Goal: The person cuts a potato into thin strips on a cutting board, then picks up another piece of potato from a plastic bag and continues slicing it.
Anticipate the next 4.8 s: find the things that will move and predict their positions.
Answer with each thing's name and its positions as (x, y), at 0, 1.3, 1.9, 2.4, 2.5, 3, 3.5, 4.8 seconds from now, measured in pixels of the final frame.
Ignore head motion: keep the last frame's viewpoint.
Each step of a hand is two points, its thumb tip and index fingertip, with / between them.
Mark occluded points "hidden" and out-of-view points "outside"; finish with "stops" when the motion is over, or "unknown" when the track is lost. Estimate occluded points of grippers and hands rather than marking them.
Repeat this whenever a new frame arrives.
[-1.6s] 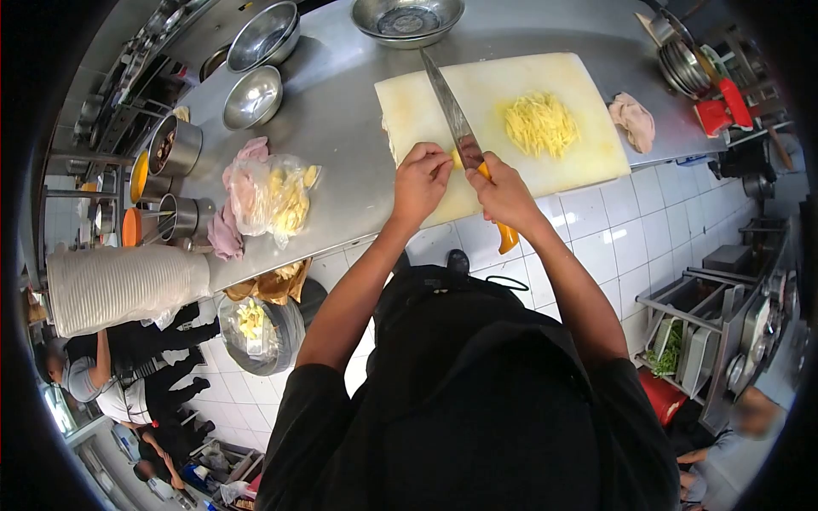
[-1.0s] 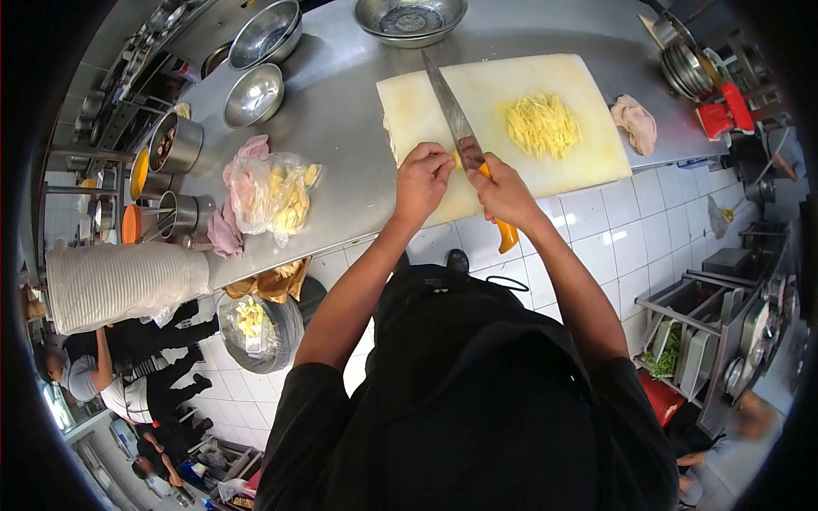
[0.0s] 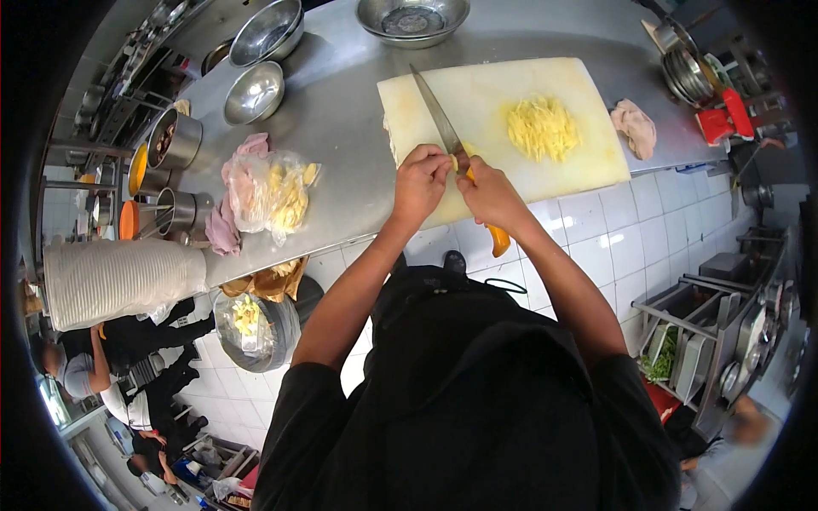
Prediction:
long knife with orange handle: (459, 155) (530, 185) (532, 198) (533, 198) (533, 198) (532, 196) (535, 203) (530, 208)
left hand: (447, 164)/(448, 159) (476, 172)/(474, 145) (481, 149)/(476, 148) (482, 143)/(478, 139) (488, 135)/(483, 131) (452, 158)/(450, 156) (466, 156)/(474, 144) (472, 167)/(465, 138)
right hand: (462, 178)/(466, 174) (534, 213)/(542, 221) (535, 227)/(541, 233) (536, 227)/(542, 235) (535, 227)/(542, 234) (534, 227)/(540, 229) (535, 230)/(543, 236) (532, 234)/(542, 231)

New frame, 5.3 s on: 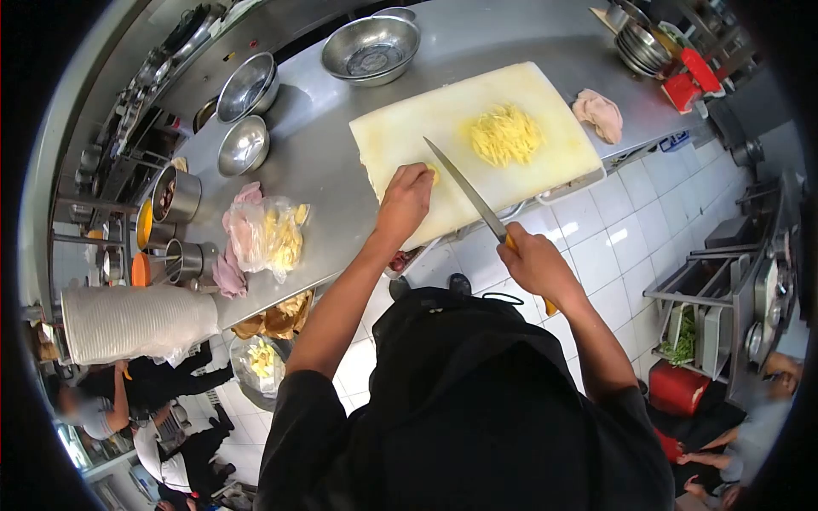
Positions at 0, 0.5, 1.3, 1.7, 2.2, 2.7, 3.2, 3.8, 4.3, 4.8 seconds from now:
right hand: (502, 248)/(513, 244) (501, 255)/(512, 253) (501, 252)/(512, 250) (504, 260)/(515, 259) (494, 253)/(502, 250) (502, 261)/(512, 259) (495, 250)/(505, 247) (493, 259)/(502, 254) (499, 257)/(508, 253) (501, 266)/(509, 261)

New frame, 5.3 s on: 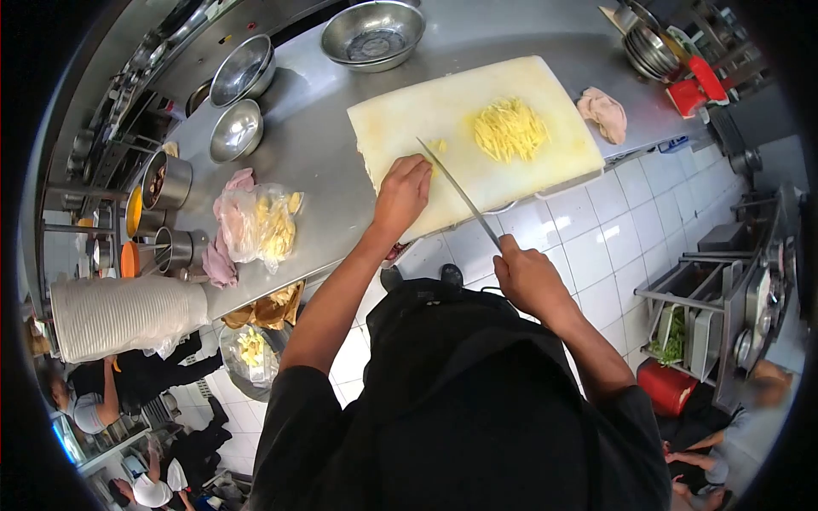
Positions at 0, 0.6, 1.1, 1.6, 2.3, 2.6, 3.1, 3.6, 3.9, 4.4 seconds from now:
long knife with orange handle: (487, 227) (487, 233) (480, 224) (479, 226) (488, 234) (486, 231) (479, 221) (481, 221) (484, 229) (474, 216)
right hand: (499, 259)/(508, 256) (506, 269)/(509, 263) (495, 258)/(503, 254) (495, 259)/(498, 252) (504, 267)/(511, 262) (502, 266)/(507, 259) (492, 250)/(497, 244) (497, 257)/(504, 247) (498, 262)/(504, 253) (490, 246)/(494, 240)

